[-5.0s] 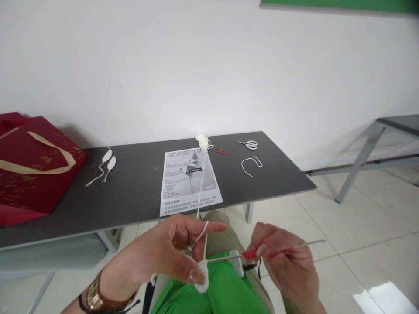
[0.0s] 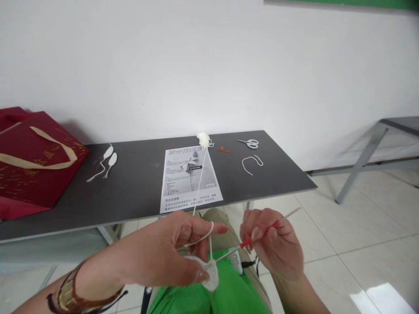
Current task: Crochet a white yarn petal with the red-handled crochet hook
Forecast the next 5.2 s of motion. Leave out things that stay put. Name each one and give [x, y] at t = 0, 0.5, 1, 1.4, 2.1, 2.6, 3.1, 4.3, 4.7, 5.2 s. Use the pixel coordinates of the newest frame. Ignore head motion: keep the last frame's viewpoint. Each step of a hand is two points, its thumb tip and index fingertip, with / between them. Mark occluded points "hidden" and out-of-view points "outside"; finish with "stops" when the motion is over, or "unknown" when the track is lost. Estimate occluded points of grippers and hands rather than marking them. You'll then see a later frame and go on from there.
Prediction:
red-handled crochet hook: [257, 237] [254, 272] [223, 273] [227, 255] [223, 249] [221, 253] [256, 261] [232, 215] [227, 220] [228, 221]
white crocheted yarn petal: [209, 274] [206, 259] [205, 233] [207, 224] [204, 218] [206, 218] [205, 229] [211, 230] [206, 254] [199, 254]
left hand: [207, 274]/[204, 272] [203, 257]/[204, 258] [205, 229]/[207, 233] [203, 223]/[203, 206] [199, 221]/[195, 192] [201, 220]/[206, 213] [200, 226]/[205, 230] [210, 230]/[221, 217] [193, 237]/[192, 235] [202, 208]/[195, 226]
right hand: [269, 228]/[258, 236] [262, 295]/[244, 283] [226, 281]/[216, 279] [237, 278]/[223, 264] [231, 272]/[221, 256] [224, 271]/[213, 263] [258, 270]/[244, 255] [238, 206]/[235, 212] [227, 205]/[226, 215] [227, 205]/[225, 215]

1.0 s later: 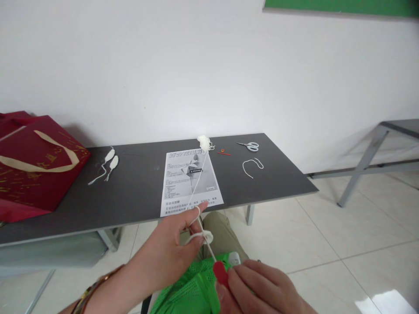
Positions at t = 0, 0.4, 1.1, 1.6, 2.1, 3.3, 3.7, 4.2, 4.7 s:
red-handled crochet hook: [224, 279] [227, 261] [224, 254] [222, 258] [257, 267] [233, 219] [228, 225] [228, 225] [235, 219]
white crocheted yarn petal: [206, 237] [208, 229] [204, 223] [206, 222] [205, 234] [211, 235] [207, 259] [200, 259] [215, 244]
left hand: [205, 233]/[207, 237] [203, 227]/[204, 210] [199, 226]/[195, 196] [201, 225]/[207, 217] [201, 231]/[205, 235] [210, 235]/[222, 221] [194, 242]/[193, 240] [203, 212]/[196, 231] [213, 239]/[227, 220]
right hand: [227, 288]/[217, 286] [238, 284]/[224, 270] [232, 278]/[222, 262] [224, 277]/[214, 269] [259, 276]/[245, 261] [239, 210]/[235, 216] [228, 209]/[226, 219] [227, 209]/[225, 219] [237, 205]/[235, 215]

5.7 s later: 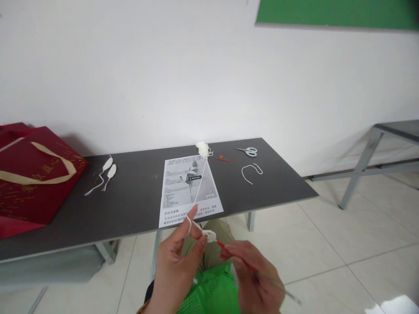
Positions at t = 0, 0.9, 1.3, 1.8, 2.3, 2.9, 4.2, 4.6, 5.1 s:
red-handled crochet hook: [240, 259] [256, 267] [259, 268] [257, 263] [227, 236] [216, 261] [255, 264] [255, 253] [230, 235]
white crocheted yarn petal: [208, 236] [204, 274] [198, 279] [192, 289] [206, 250] [206, 242] [191, 292] [196, 292] [211, 251]
left hand: [206, 233]/[198, 208] [207, 277]/[218, 230] [202, 284]/[207, 261] [195, 300]/[192, 282] [203, 248]/[214, 240] [209, 240]/[204, 215] [197, 300]/[197, 288] [196, 307]/[216, 275] [212, 253]/[218, 230]
right hand: [233, 260]/[229, 250] [256, 272]/[247, 267] [263, 272]/[254, 267] [263, 270]/[252, 268] [234, 227]/[228, 229] [220, 290]/[215, 273] [262, 270]/[253, 271] [261, 250]/[253, 252] [231, 228]/[229, 229]

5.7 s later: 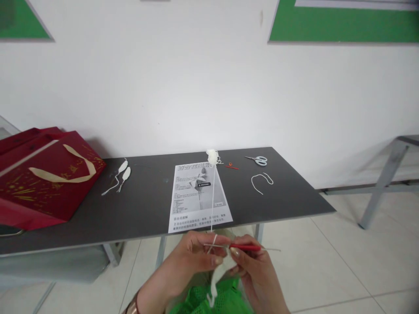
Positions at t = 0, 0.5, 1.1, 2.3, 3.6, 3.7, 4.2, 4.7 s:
red-handled crochet hook: [245, 248] [261, 255] [251, 240] [247, 237] stops
white crocheted yarn petal: [222, 270] [251, 280] [227, 255] [222, 240] [227, 243] stops
left hand: [223, 260]/[227, 244] [209, 253]/[198, 262] [210, 243]/[218, 210] [222, 240]/[215, 207] [225, 242]/[219, 206] [225, 244]/[220, 207] [226, 243]/[222, 206] [225, 239]/[221, 205]
right hand: [229, 252]/[234, 248] [254, 259]/[255, 254] [236, 243]/[243, 241] [230, 232]/[234, 234] [241, 232]/[237, 232] stops

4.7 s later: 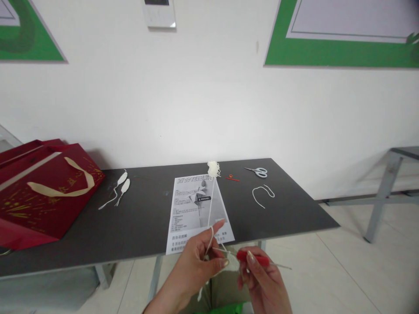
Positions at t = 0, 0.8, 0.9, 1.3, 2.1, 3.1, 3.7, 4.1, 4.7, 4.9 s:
red-handled crochet hook: [252, 258] [251, 258] [250, 258] [251, 257] [256, 256] [261, 263] [247, 282] [265, 281] [270, 274] [269, 269]
white crocheted yarn petal: [230, 263] [229, 264] [229, 264] [229, 268] [230, 269] [236, 287] [233, 264] [236, 274] [240, 276] [240, 279]
left hand: [228, 261]/[223, 221] [226, 263]/[223, 220] [226, 264]/[223, 221] [228, 269]/[226, 223] [227, 268]/[228, 223] [236, 289]/[241, 238] [233, 265]/[224, 222] [235, 276]/[230, 229] [240, 277]/[223, 221] [239, 280]/[226, 223]
right hand: [248, 254]/[243, 253] [247, 254]/[241, 253] [246, 254]/[241, 254] [248, 253]/[245, 251] [255, 252]/[250, 251] [261, 260]/[257, 261] [250, 300]/[246, 284] [259, 279]/[254, 272] [269, 274]/[265, 266] [266, 264]/[263, 261]

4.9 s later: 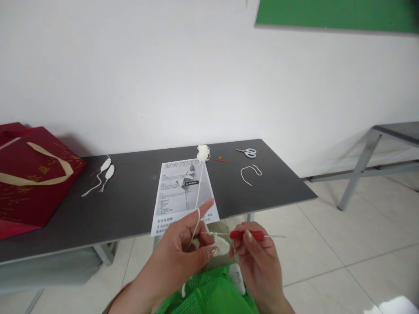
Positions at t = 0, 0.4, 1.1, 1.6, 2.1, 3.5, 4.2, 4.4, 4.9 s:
red-handled crochet hook: [247, 235] [242, 231] [258, 233] [266, 276] [229, 267] [275, 274] [251, 232] [251, 234] [252, 273]
white crocheted yarn petal: [220, 246] [218, 260] [217, 273] [216, 262] [212, 238] [217, 255] [221, 244] [219, 240] [212, 251]
left hand: [218, 247]/[210, 200] [217, 261]/[222, 214] [216, 274]/[229, 232] [209, 258]/[222, 222] [207, 237]/[208, 206] [210, 251]/[209, 256] [214, 245]/[210, 250] [214, 241]/[210, 246] [220, 244]/[220, 218]
right hand: [245, 232]/[242, 229] [243, 226]/[239, 228] [256, 233]/[253, 236] [247, 274]/[240, 277] [237, 282]/[225, 272] [257, 270]/[249, 269] [248, 227]/[242, 228] [249, 231]/[242, 230] [243, 270]/[236, 265]

